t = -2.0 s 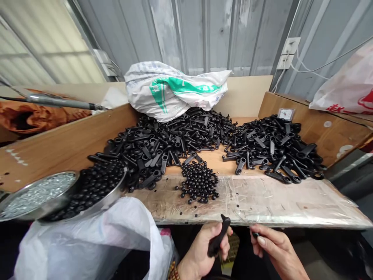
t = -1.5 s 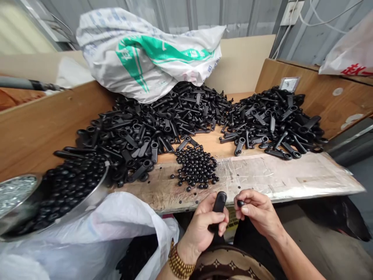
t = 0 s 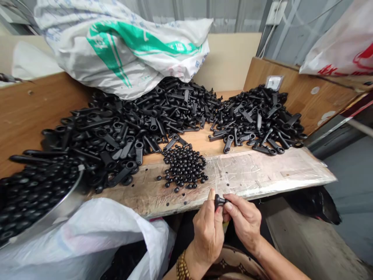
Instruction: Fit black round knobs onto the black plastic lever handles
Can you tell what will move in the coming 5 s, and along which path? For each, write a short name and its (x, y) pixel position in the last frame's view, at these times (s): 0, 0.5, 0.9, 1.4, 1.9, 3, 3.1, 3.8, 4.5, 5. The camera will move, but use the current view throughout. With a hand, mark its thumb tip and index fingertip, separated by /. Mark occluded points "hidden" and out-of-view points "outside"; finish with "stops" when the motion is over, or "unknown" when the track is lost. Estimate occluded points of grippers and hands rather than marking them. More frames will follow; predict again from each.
black plastic lever handle: (219, 202) (213, 176) hidden hidden hidden hidden hidden hidden hidden hidden
black round knob: (227, 202) (224, 165) hidden hidden hidden hidden hidden hidden hidden hidden
black plastic lever handle: (182, 142) (182, 142) (182, 142) (182, 142) (171, 161) (175, 184) (186, 191) (203, 198) (206, 194) (224, 142)
black round knob: hidden hidden hidden hidden hidden (202, 166) (201, 177) (212, 196) (214, 190) hidden
left hand: (215, 210)/(212, 190) (206, 201)/(193, 179) (178, 196)/(164, 183) (168, 194)/(162, 184) (177, 184)/(153, 174) (180, 181)/(176, 172) (188, 185)/(185, 175) (208, 200)/(210, 190) (205, 194)/(209, 187) (186, 190)/(166, 176)
right hand: (226, 205)/(223, 200) (226, 166)/(223, 167) unknown

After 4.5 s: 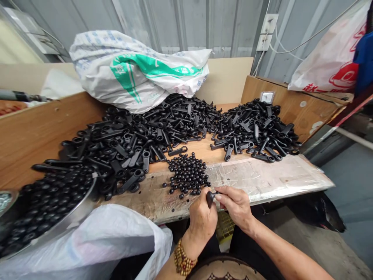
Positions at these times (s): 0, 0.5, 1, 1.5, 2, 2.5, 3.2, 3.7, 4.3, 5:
black plastic lever handle: (210, 199) (224, 149) hidden hidden hidden hidden hidden hidden hidden hidden
black plastic lever handle: (178, 151) (178, 151) (178, 151) (178, 151) (159, 190) (168, 200) (189, 194) (209, 201) (215, 206) (226, 209)
black round knob: hidden hidden hidden hidden hidden (209, 184) (210, 185) (222, 199) (227, 203) (235, 206)
left hand: (209, 198)/(213, 192) (191, 195)/(173, 181) (185, 198)/(169, 187) (175, 198)/(165, 190) (163, 195)/(165, 184) (177, 189)/(174, 183) (194, 193)/(196, 186) (212, 201)/(216, 199) (218, 205)/(221, 208) (225, 208)/(228, 207)
right hand: (217, 196)/(213, 193) (225, 143)/(226, 142) (237, 122)/(238, 118) (187, 148)/(185, 147) (172, 189)/(174, 189) (213, 185)/(210, 183) (213, 187)/(208, 183) (223, 200)/(217, 197) (230, 201)/(224, 202) (238, 207)/(232, 203)

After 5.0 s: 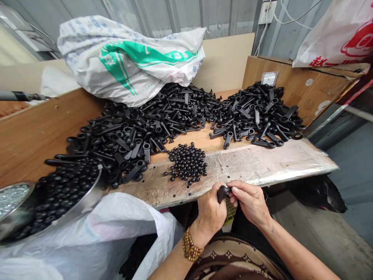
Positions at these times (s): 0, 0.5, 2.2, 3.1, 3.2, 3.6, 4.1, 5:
black plastic lever handle: (222, 193) (221, 187) (223, 173) hidden hidden hidden hidden hidden
black plastic lever handle: hidden hidden hidden hidden hidden (188, 128) (190, 130) (151, 162)
left hand: (221, 192)/(225, 191) (215, 188)/(217, 189) (219, 175)/(225, 166) (167, 157)/(162, 152) (166, 157)/(160, 152) (157, 159)/(148, 155) (159, 159)/(156, 155) (161, 154)/(161, 154)
right hand: (233, 190)/(228, 187) (227, 182)/(225, 185) (230, 171)/(223, 169) (231, 115)/(229, 115) (228, 120)/(226, 121) (203, 130)/(200, 130) (195, 132)/(197, 130) (203, 144)/(201, 144)

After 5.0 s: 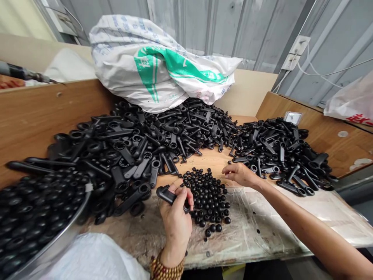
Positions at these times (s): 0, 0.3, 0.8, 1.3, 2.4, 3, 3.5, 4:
black plastic lever handle: (172, 198) (176, 197) (194, 193) (270, 243) (264, 222) (263, 233) (245, 191) (287, 129)
black round knob: hidden (209, 169) (230, 182) (293, 247) (267, 226) hidden hidden hidden
left hand: (186, 188)/(183, 186) (189, 188)/(185, 184) (204, 193)/(202, 192) (266, 247)/(275, 245) (251, 224)/(252, 221) (251, 231)/(251, 230) (209, 214)/(200, 199) (198, 207)/(192, 195)
right hand: (226, 175)/(222, 175) (216, 170)/(207, 171) (233, 184)/(226, 182) (300, 253)/(284, 243) (302, 204)/(282, 183) (271, 236)/(256, 227) (256, 191)/(249, 188) (284, 127)/(282, 124)

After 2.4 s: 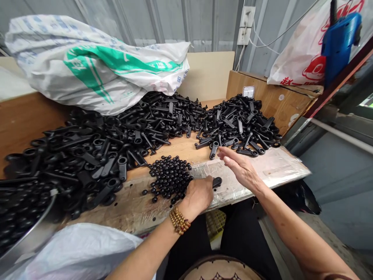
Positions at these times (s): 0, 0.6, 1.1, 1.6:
black plastic lever handle: (216, 183) (208, 189) (195, 163) (228, 103)
left hand: (207, 187)/(210, 185) (205, 191)/(207, 191) (162, 186)/(151, 177) (154, 184)/(147, 176)
right hand: (225, 159)/(218, 148) (210, 188)/(204, 187) (205, 161)/(203, 160) (228, 102)/(228, 100)

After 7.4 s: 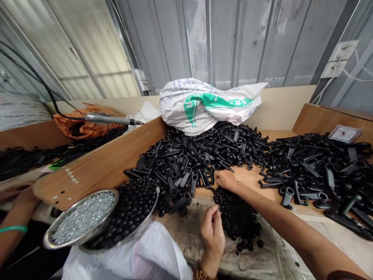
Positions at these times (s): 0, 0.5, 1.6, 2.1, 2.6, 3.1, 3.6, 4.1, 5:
black plastic lever handle: (213, 177) (263, 245) (249, 279) (272, 277) outside (291, 259) (312, 269) (281, 235) hidden
black round knob: hidden hidden (261, 225) outside outside (307, 270) (304, 256) (301, 244) hidden
left hand: (216, 214)/(218, 209) (254, 255)/(250, 229) outside/(266, 272) outside outside (285, 268)/(288, 256) (306, 263)/(304, 260) (295, 246)/(294, 240) (237, 235)/(227, 216)
right hand: (219, 179)/(216, 181) (281, 249)/(273, 246) (267, 231)/(262, 229) outside outside (328, 277)/(311, 245) (367, 261)/(337, 229) (317, 260)/(305, 227) (317, 151)/(317, 151)

